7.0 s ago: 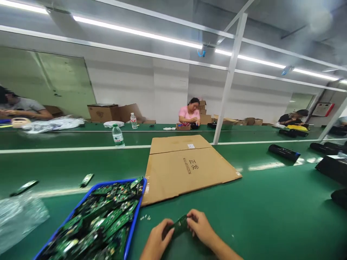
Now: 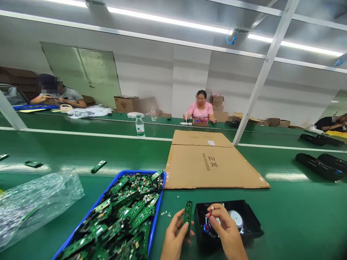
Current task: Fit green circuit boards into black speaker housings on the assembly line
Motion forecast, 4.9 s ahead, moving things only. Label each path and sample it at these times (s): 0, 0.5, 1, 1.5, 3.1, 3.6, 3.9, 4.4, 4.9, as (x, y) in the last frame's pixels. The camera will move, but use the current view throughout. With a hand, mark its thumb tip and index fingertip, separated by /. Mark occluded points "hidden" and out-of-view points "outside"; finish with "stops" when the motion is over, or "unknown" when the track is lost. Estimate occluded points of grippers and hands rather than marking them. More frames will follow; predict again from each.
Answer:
green circuit board: (188, 219) (199, 224) (193, 232) (195, 234) (218, 245) (203, 203) (210, 213) (213, 224) (212, 226)
left hand: (188, 221)/(185, 210) (193, 229)/(195, 230) (195, 231)/(188, 223) (195, 236)/(194, 226) (223, 235)/(205, 229) (209, 202)/(198, 200) (214, 205)/(201, 200) (217, 222)/(214, 218) (215, 225)/(214, 220)
right hand: (210, 216)/(207, 220) (209, 227)/(205, 233) (207, 238)/(201, 238) (205, 239)/(200, 245) (224, 218)/(218, 209) (223, 220)/(219, 221) (224, 225)/(218, 230) (224, 231)/(221, 234) (224, 236)/(223, 243)

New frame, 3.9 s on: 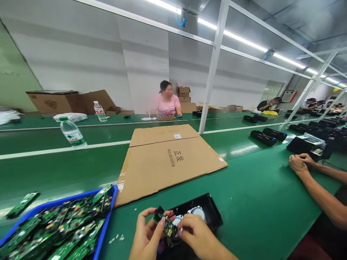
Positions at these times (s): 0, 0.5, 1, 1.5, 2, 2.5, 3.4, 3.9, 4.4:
green circuit board: (166, 223) (169, 235) (170, 235) (172, 235) (174, 235) (178, 235) (169, 230) (175, 232) (175, 233)
left hand: (165, 216)/(156, 211) (173, 231)/(171, 225) (172, 233)/(173, 227) (171, 235)/(174, 227) (173, 236)/(178, 230) (174, 235)/(181, 228) (170, 228)/(169, 221) (174, 234)/(177, 221) (180, 231)/(178, 224)
right hand: (184, 227)/(176, 237) (185, 232)/(182, 238) (184, 239)/(183, 247) (183, 236)/(184, 250) (183, 235)/(181, 247) (184, 233)/(179, 235) (185, 230)/(182, 239) (185, 230)/(184, 244) (186, 231)/(184, 247)

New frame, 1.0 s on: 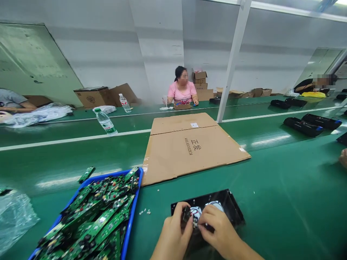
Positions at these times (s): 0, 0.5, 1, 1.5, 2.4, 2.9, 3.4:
green circuit board: (189, 217) (190, 217) (192, 218) (196, 219) (188, 213) (193, 215) (194, 216)
left hand: (191, 216)/(192, 210) (190, 217)/(193, 210) (192, 219)/(197, 214) (193, 218)/(199, 213) (189, 211)/(188, 205) (193, 217)/(195, 206) (199, 216)/(196, 208)
right hand: (202, 223)/(201, 230) (201, 221)/(202, 232) (201, 220)/(200, 230) (202, 218)/(197, 219) (204, 216)/(201, 223) (203, 216)/(202, 227) (205, 217)/(203, 231)

